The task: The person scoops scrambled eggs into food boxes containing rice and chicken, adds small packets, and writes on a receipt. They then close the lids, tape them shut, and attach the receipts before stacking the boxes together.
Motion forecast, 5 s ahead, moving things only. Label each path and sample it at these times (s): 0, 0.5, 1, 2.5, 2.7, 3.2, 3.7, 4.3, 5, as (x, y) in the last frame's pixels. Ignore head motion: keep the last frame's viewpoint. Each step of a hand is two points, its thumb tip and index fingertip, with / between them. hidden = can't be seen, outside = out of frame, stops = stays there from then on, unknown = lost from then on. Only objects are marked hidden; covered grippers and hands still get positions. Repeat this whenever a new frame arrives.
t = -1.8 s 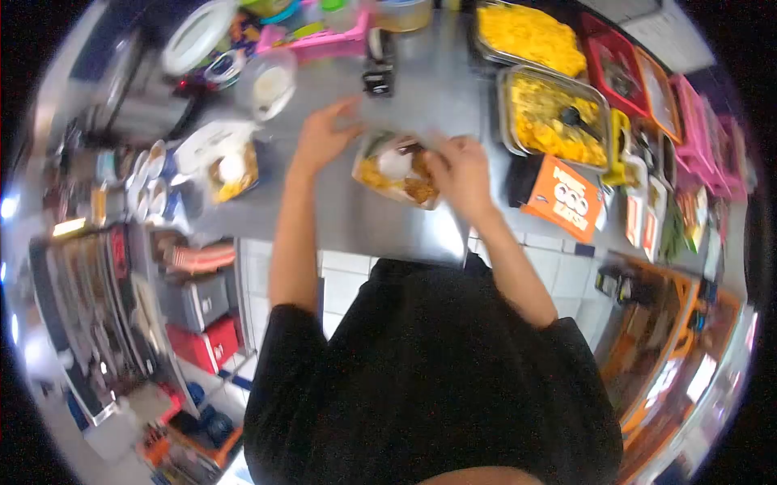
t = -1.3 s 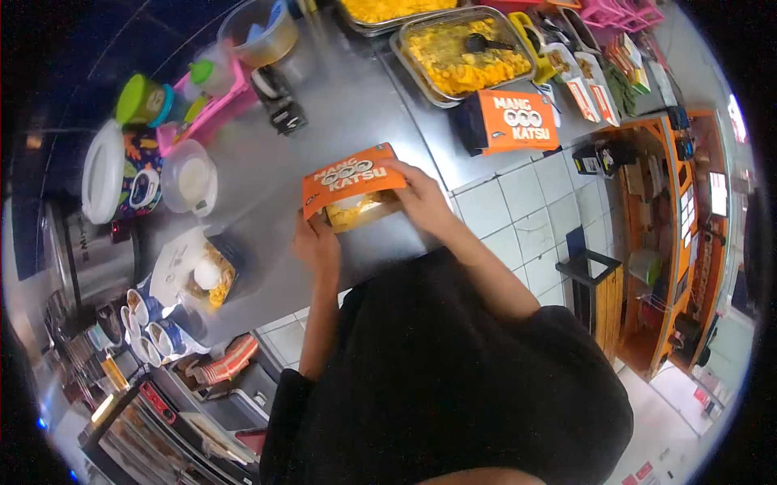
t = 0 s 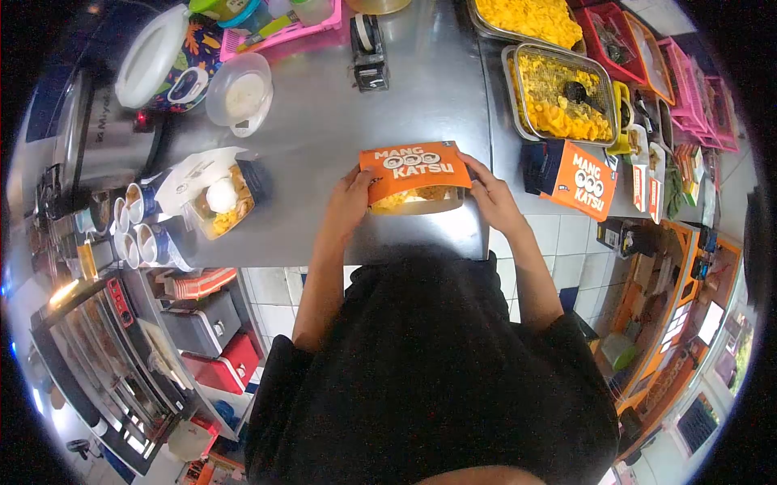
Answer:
orange Mang Katsu food box: (415, 176) (417, 178) (411, 180) (420, 191) (421, 191) (422, 192) (426, 189) (457, 184) (484, 192)
left hand: (367, 168)/(374, 168) (366, 171)/(367, 165) (361, 159)/(370, 157) (391, 220)/(423, 173) (391, 220)/(423, 174) (393, 222)/(425, 175) (398, 223)/(424, 175) (458, 217)/(467, 187) (461, 216)/(472, 189)
right hand: (472, 186)/(463, 153) (469, 191)/(459, 161) (449, 178)/(455, 157) (473, 205)/(457, 172) (463, 205)/(459, 173) (453, 198)/(460, 182) (455, 217)/(456, 191) (453, 225)/(454, 205) (458, 230)/(456, 211)

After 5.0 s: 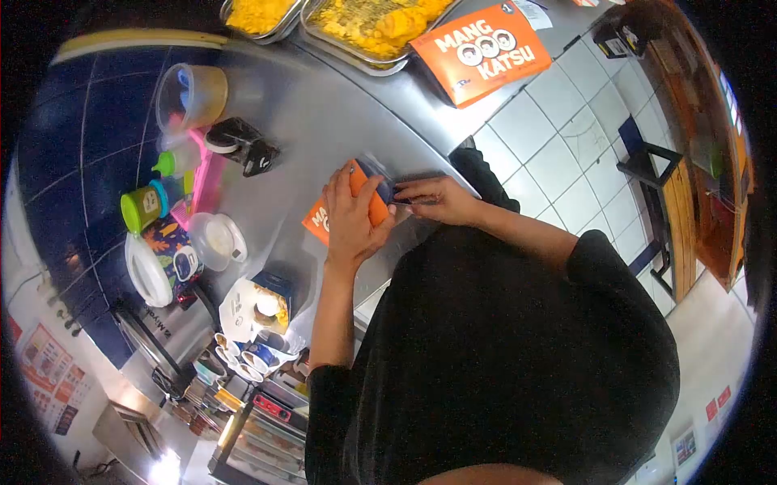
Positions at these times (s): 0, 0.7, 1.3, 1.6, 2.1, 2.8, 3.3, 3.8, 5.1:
orange Mang Katsu food box: (348, 206) (344, 217) (344, 211) (341, 206) (325, 160) (314, 142) (319, 143) (318, 110) (318, 110)
orange Mang Katsu food box: (263, 307) (263, 307) (263, 307) (263, 307) (263, 307) (263, 307) (263, 307) (263, 307) (310, 292)
left hand: (393, 207)/(379, 178) (410, 229)/(374, 176) (351, 248)/(331, 212) (350, 239)/(331, 207) (233, 159)/(247, 155) (273, 182)/(284, 186) (334, 167)/(330, 170) (257, 343)/(251, 348) (306, 319)/(299, 310)
right hand: (412, 212)/(399, 195) (395, 199)/(388, 175) (375, 220)/(335, 212) (370, 221)/(337, 206) (345, 185)/(323, 162) (335, 164)/(309, 143) (334, 173)/(309, 147) (270, 238)/(247, 224) (331, 276)/(320, 267)

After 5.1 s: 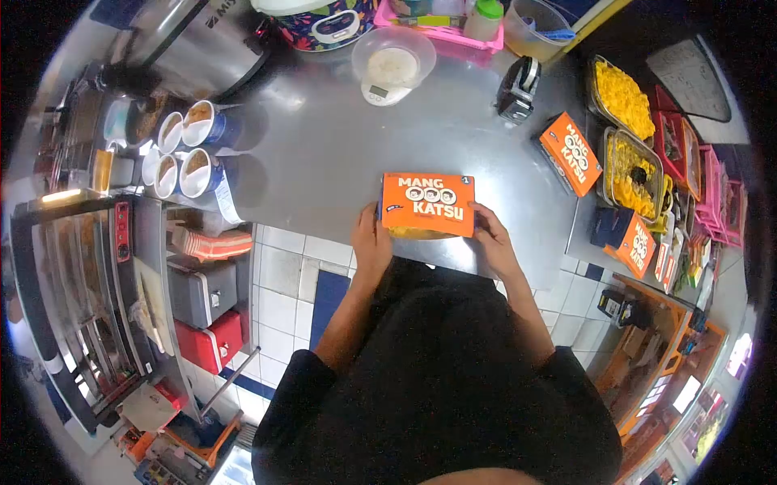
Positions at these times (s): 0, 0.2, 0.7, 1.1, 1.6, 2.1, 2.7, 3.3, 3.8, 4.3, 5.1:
orange Mang Katsu food box: (427, 206) (429, 205) (423, 213) (473, 215) (538, 216) (539, 209) (531, 207) (582, 145) stops
stack of orange Mang Katsu boxes: (629, 241) (629, 241) (629, 241) (629, 241) (629, 241) (629, 241) (629, 241) (629, 241) (616, 244) (550, 204) (549, 194)
small white patterned chicken box: (662, 264) (662, 264) (662, 264) (662, 264) (662, 264) (662, 264) (662, 264) (662, 264) (662, 264) (662, 264) (654, 279)
left hand: (378, 215)/(376, 201) (366, 208)/(378, 202) (400, 235)/(418, 185) (448, 237)/(475, 201) (522, 95)/(518, 98) (528, 170)/(520, 176) (510, 226)/(505, 219) (576, 142)/(552, 122) (615, 253)/(599, 240) (545, 205)/(535, 193) (661, 261)/(661, 258)
right hand: (477, 224)/(469, 206) (483, 211)/(475, 198) (464, 236)/(432, 199) (491, 248)/(483, 214) (536, 252)/(551, 224) (537, 246)/(550, 217) (533, 242)/(551, 210) (638, 186)/(646, 177) (640, 258)/(632, 243) (656, 264)/(651, 265) (663, 294)/(659, 291)

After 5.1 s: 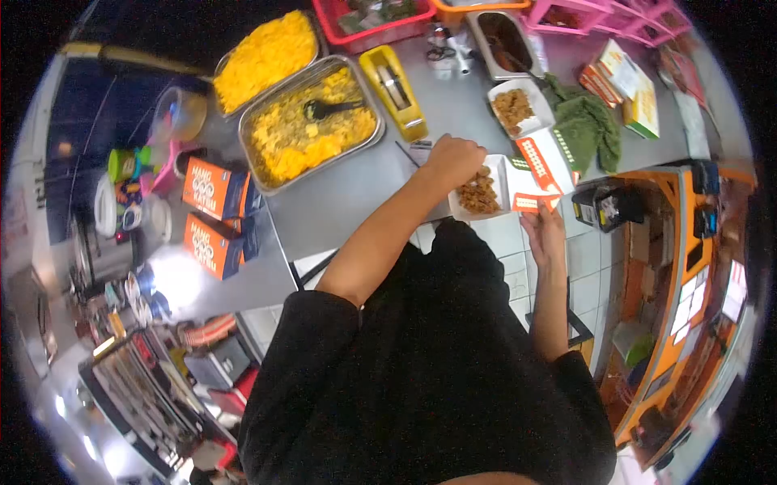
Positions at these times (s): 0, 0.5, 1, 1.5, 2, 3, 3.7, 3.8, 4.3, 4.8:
small white patterned chicken box: (500, 190) (369, 200) (352, 208) (365, 228) (340, 217) (503, 212) (476, 155) (463, 161) (367, 239) (188, 205)
white paper receipt: (422, 147) (422, 147) (422, 147) (422, 147) (422, 147) (422, 147) (422, 147) (422, 147) (422, 147) (397, 148)
left hand: (471, 163)/(475, 156) (345, 228)/(345, 229) (322, 213)/(310, 188) (364, 255)/(354, 220) (335, 213)/(327, 194) (407, 106)/(410, 113) (476, 169)/(473, 173) (461, 172)/(454, 179) (343, 253)/(332, 247) (174, 220)/(185, 212)
right hand: (541, 201)/(534, 200) (369, 162)/(380, 148) (378, 197)/(370, 172) (385, 245)/(376, 213) (362, 262)/(352, 239) (524, 208)/(518, 188) (500, 155)/(482, 154) (486, 160)/(470, 158) (391, 229)/(371, 240) (382, 138)/(389, 137)

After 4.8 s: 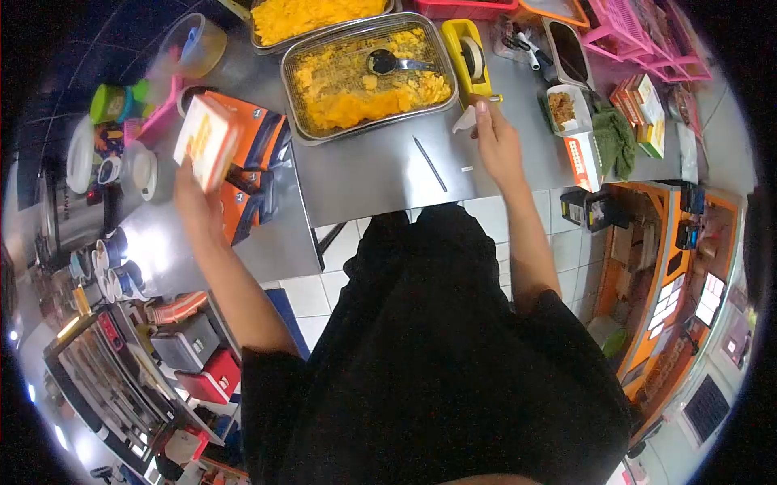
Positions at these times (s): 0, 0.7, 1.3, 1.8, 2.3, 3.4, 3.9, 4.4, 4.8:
small white patterned chicken box: (206, 142) (222, 128) stops
small white patterned chicken box: (574, 135) (578, 135) (554, 142) (565, 154) (554, 178) (567, 151) (572, 144) (578, 157) (578, 153)
white paper receipt: (466, 120) (505, 134) stops
left hand: (185, 158)/(197, 152) (482, 169)/(478, 164) (551, 151)/(522, 125) (554, 141)/(546, 117) (520, 182)/(534, 172) (573, 170)/(553, 124) (570, 144)/(538, 114) (577, 174)/(561, 128) (586, 160)/(562, 119)
right hand: (480, 106)/(472, 106) (569, 127)/(553, 132) (563, 155)/(564, 155) (584, 149)/(582, 129) (569, 190)/(568, 177) (571, 164)/(573, 144) (566, 187)/(570, 164) (570, 191)/(572, 177) (572, 182)/(574, 175)

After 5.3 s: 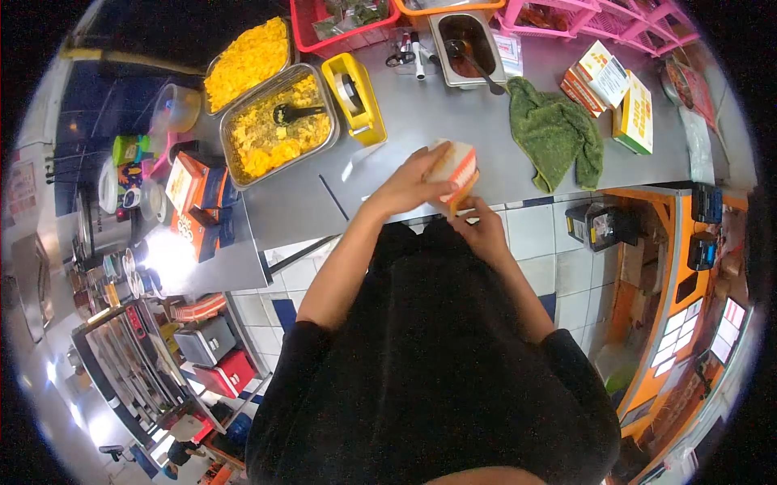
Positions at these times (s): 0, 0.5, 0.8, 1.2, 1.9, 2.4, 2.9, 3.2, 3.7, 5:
small white patterned chicken box: (453, 173) (450, 176) (434, 172) (439, 180) (445, 181) (429, 155) (461, 194) (469, 190) (465, 160) (447, 188)
white paper receipt: (362, 160) (362, 160) (362, 160) (362, 160) (362, 160) (362, 160) (362, 160) (362, 160) (362, 160) (379, 160)
left hand: (451, 180)/(448, 142) (436, 190)/(415, 150) (397, 168)/(397, 143) (393, 182)/(407, 158) (456, 215)/(439, 167) (434, 152)/(414, 132) (455, 211)/(464, 170) (358, 123)/(361, 127) (365, 147)/(364, 154) (396, 195)/(390, 189)
right hand: (453, 219)/(460, 207) (472, 165)/(465, 137) (472, 158)/(461, 133) (481, 174)/(465, 154) (462, 199)/(463, 175) (439, 192)/(436, 174) (477, 182)/(474, 165) (479, 189)/(487, 155) (490, 156)/(469, 162) (459, 182)/(470, 175)

